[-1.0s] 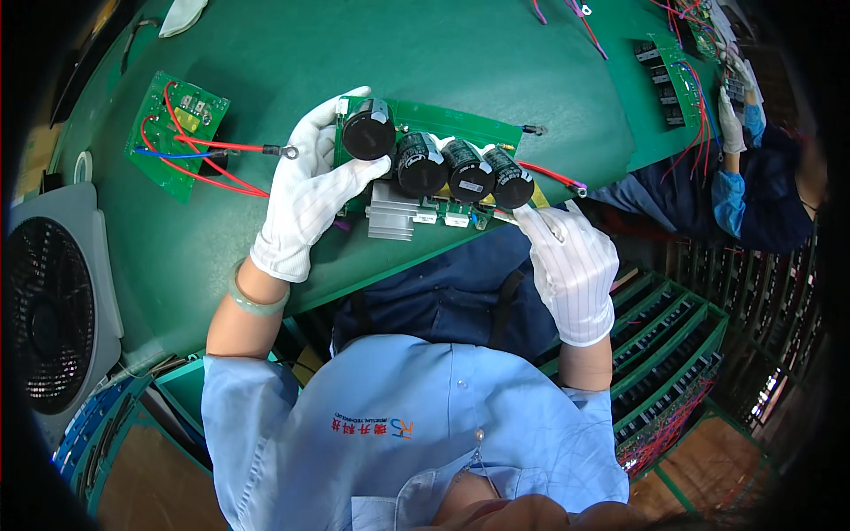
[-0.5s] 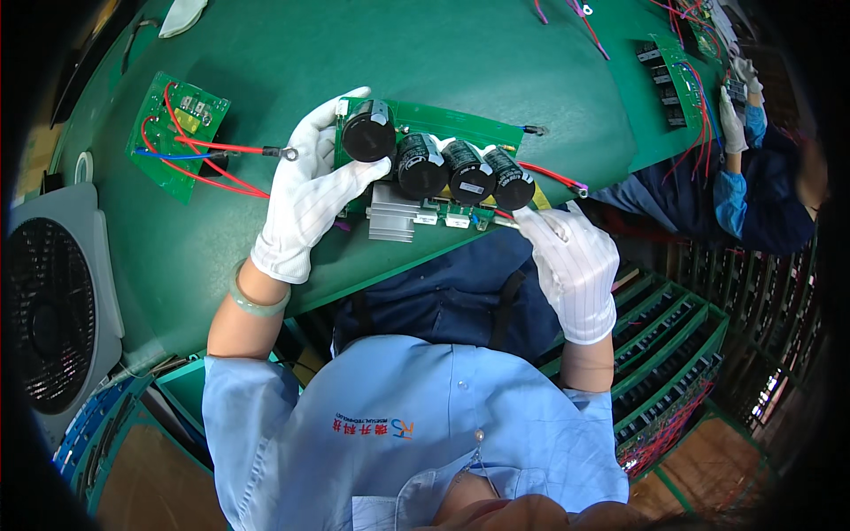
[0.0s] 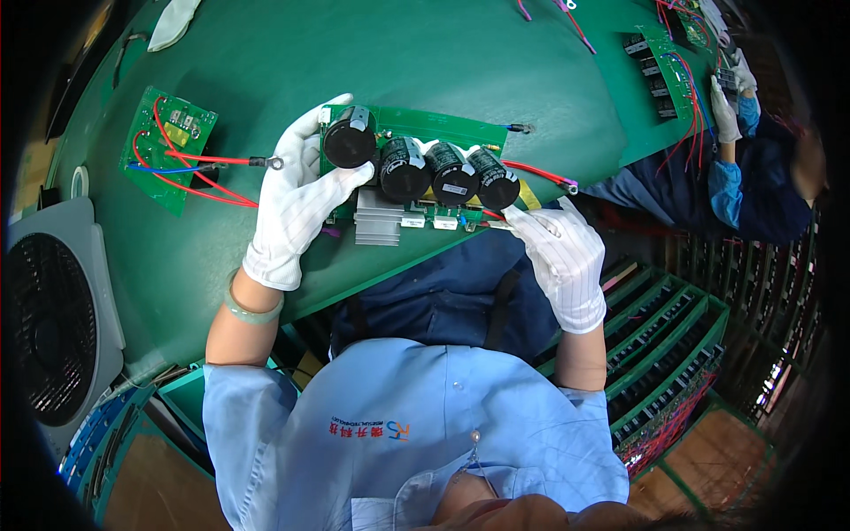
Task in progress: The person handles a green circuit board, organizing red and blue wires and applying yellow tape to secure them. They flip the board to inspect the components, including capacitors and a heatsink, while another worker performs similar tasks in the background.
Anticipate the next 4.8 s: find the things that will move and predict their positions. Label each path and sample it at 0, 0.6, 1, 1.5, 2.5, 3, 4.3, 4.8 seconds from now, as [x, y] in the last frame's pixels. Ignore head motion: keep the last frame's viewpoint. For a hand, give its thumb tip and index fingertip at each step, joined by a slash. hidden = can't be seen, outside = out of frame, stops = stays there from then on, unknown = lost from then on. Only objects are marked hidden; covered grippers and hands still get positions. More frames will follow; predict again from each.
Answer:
small flat metal tool: [521, 226] [513, 223] [512, 220] [500, 218] [502, 225] [498, 223] [495, 227] [478, 225]
right hand: [536, 239]/[517, 207] [528, 241]/[511, 206] [530, 242]/[511, 203] [532, 237]/[512, 202] [513, 245]/[496, 210] [507, 244]/[492, 209] [507, 249]/[492, 211] [500, 254]/[482, 214]

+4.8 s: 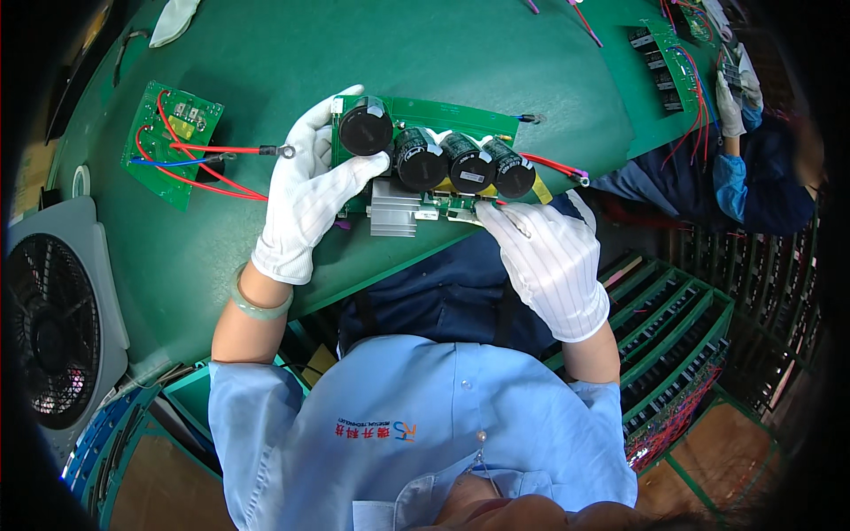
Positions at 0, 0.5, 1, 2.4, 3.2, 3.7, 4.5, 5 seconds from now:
green circuit board with four large capacitors and heatsink: [422, 162] [422, 161] [419, 156] [444, 238] [369, 85] [341, 70] [357, 89] [388, 119]
small flat metal tool: [491, 216] [494, 216] [547, 218] [580, 240] [575, 215] [471, 172] [444, 225] [431, 251]
left hand: [384, 161]/[355, 94] [385, 158]/[354, 93] [378, 146]/[352, 99] [364, 287]/[375, 266] [269, 133]/[299, 113] [264, 122]/[270, 98] [281, 129]/[290, 101] [337, 127]/[313, 99]
right hand: [512, 246]/[495, 205] [510, 243]/[496, 203] [540, 219]/[548, 203] [555, 237]/[553, 218] [535, 222]/[518, 203] [457, 197]/[425, 180] [454, 291]/[433, 291] [425, 275]/[399, 273]

